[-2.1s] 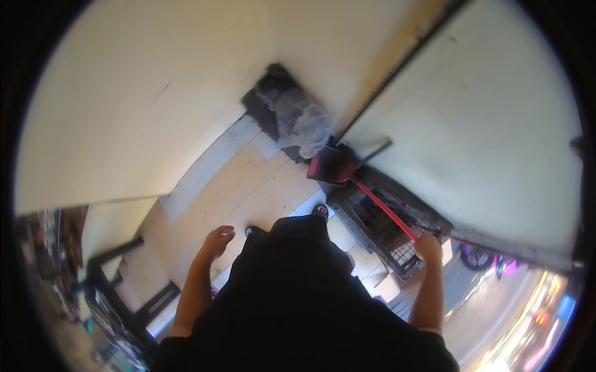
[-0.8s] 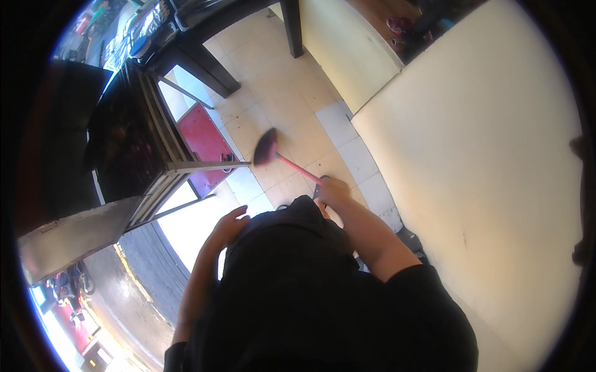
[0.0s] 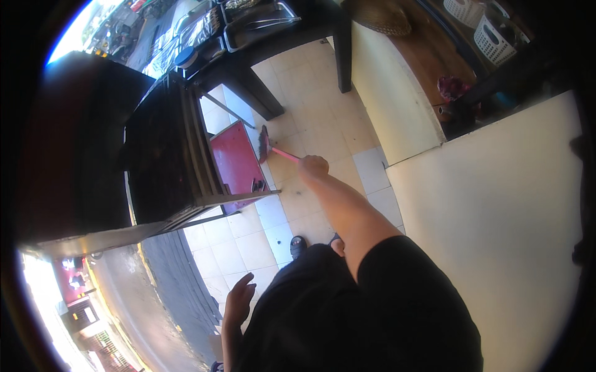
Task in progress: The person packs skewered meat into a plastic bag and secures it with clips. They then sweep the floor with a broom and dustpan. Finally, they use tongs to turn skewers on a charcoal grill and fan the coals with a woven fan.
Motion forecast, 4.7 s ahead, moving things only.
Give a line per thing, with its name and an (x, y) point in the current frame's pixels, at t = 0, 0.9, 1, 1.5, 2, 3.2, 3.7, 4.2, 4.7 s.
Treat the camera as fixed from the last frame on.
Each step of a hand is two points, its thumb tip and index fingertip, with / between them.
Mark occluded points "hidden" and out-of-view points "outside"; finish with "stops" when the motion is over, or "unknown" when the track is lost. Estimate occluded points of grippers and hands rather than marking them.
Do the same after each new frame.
red-handled broom: (287, 156) (424, 258) (433, 253) (425, 190) (412, 151) hidden hidden hidden hidden
metal tongs: (263, 21) (263, 21) (263, 21) (263, 21) (263, 21) (227, 51) (203, 118) (192, 134) (193, 118)
grilled skewered fish: hidden hidden hidden hidden hidden (148, 161) (148, 161) (145, 163) (132, 161)
left hand: (251, 287)/(250, 277) (308, 224)/(308, 211) (326, 219)/(326, 206) (319, 181)/(321, 171) (285, 96)/(286, 96) (258, 161)/(257, 167) (252, 195)/(250, 196) (252, 193)/(248, 198) (245, 187)/(245, 191)
right hand: (305, 167)/(307, 168) (443, 289)/(441, 289) (449, 274)/(447, 275) (436, 196)/(440, 193) (389, 121)/(394, 116) (200, 43)/(198, 57) (202, 120)/(205, 112) (190, 137)/(191, 133) (198, 98)/(201, 119)

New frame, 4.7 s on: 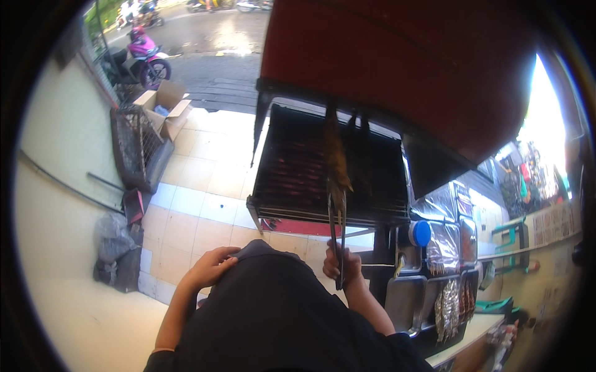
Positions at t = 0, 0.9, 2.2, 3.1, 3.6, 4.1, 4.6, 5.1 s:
red-handled broom: hidden hidden hidden (200, 355) (183, 361) (157, 370) (182, 320) (196, 246)
metal tongs: (338, 232) (340, 227) (404, 285) hidden hidden hidden hidden hidden
grilled skewered fish: (335, 153) (331, 160) (327, 170) (327, 170) hidden hidden hidden hidden
left hand: (236, 260)/(239, 250) (231, 261)/(234, 253) (238, 262)/(240, 250) (187, 351)/(197, 348) (185, 352)/(198, 348) (185, 351)/(190, 351) (205, 328)/(196, 325) outside
right hand: (350, 251)/(328, 243) (342, 234)/(336, 230) (404, 293)/(400, 295) (364, 264)/(364, 262) (204, 315)/(199, 305) (180, 355)/(185, 350) (212, 305)/(217, 304) (226, 242)/(232, 241)

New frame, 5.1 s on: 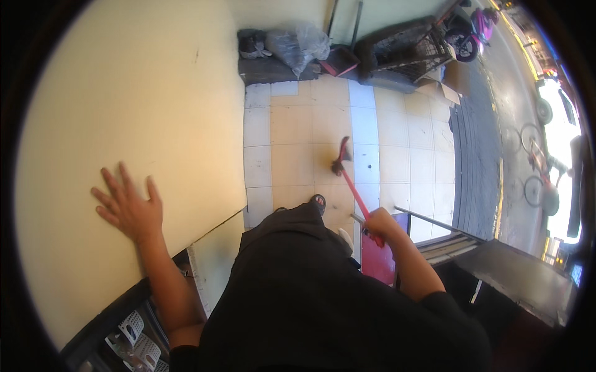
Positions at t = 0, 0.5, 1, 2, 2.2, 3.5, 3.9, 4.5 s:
red-handled broom: (357, 195) (279, 173) (352, 151) (385, 101) (368, 91) (295, 79) (278, 87) (410, 104)
left hand: (146, 178)/(123, 164) (149, 176)/(121, 163) (186, 177)/(182, 170) (228, 120)/(231, 116) (236, 106)/(239, 102) (253, 56)/(261, 72) (264, 51)/(269, 61) (310, 30)/(311, 39)
right hand: (366, 225)/(368, 230) (288, 187)/(293, 191) (371, 187)/(372, 189) (400, 122)/(403, 127) (399, 115)/(398, 121) (295, 89)/(293, 92) (294, 100)/(296, 105) (410, 113)/(409, 118)

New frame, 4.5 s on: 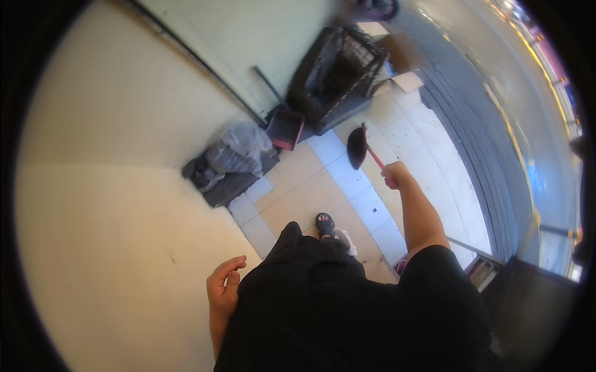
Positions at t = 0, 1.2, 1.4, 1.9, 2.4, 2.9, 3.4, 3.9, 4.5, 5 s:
red-handled broom: (376, 159) (354, 240) (316, 288) (345, 286) (409, 208) (332, 285) (391, 156) (400, 244) (405, 205) (322, 314)
left hand: (235, 270)/(242, 261) (240, 144)/(252, 147) (280, 144)/(291, 149) (374, 149)/(377, 152) (413, 147)/(414, 150) (426, 121)/(426, 127) (420, 108)/(421, 115) (429, 119)/(431, 126) (438, 158)/(440, 163) (450, 206)/(449, 208)
right hand: (382, 172)/(383, 176) (311, 277)/(313, 276) (276, 299)/(274, 299) (330, 277)/(327, 276) (382, 228)/(379, 231) (315, 279)/(316, 279) (369, 169)/(366, 172) (364, 245)/(364, 248) (375, 224)/(375, 223) (298, 308)/(298, 307)

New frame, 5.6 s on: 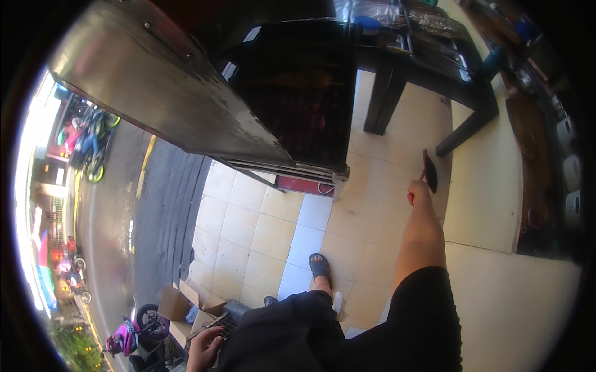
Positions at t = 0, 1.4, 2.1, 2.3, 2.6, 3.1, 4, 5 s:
red-handled broom: (422, 179) (311, 268) (179, 293) (180, 304) (192, 306) (200, 298) (194, 228) (164, 267)
left hand: (220, 340)/(222, 332) (209, 343)/(210, 336) outside/(207, 370) (203, 371)/(203, 366) (195, 361)/(196, 358) (202, 360)/(205, 358) (158, 318)/(160, 315) (150, 329)/(151, 324)
right hand: (412, 189)/(412, 189) (323, 280)/(323, 280) (192, 292)/(194, 293) (191, 301)/(193, 301) (186, 293)/(187, 292) (193, 286)/(191, 284) (223, 217)/(223, 213) (169, 272)/(168, 272)

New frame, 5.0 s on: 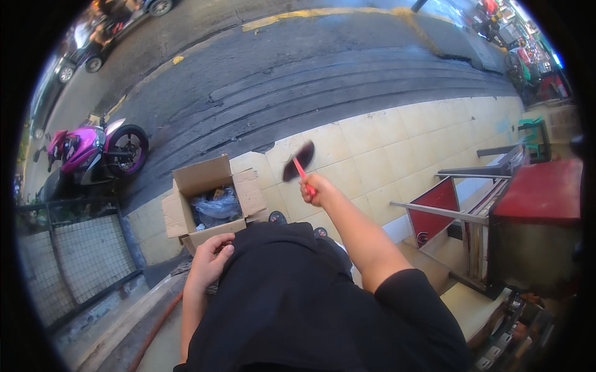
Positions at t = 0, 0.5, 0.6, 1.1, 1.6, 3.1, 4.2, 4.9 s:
red-handled broom: (301, 171) (357, 170) (384, 184) (353, 160) (372, 112) (440, 151) (263, 111) (335, 309)
left hand: (231, 247)/(233, 237) (239, 218)/(242, 209) (244, 207)/(247, 198) (297, 169)/(297, 161) (347, 114)/(345, 118) (431, 73)/(426, 76) (446, 172)/(443, 176) (428, 272)/(423, 271)
right hand: (301, 183)/(304, 184) (366, 226)/(366, 218) (380, 233)/(380, 227) (347, 183)/(348, 185) (391, 169)/(387, 161) (424, 157)/(422, 159) (254, 120)/(247, 122) (309, 287)/(308, 287)

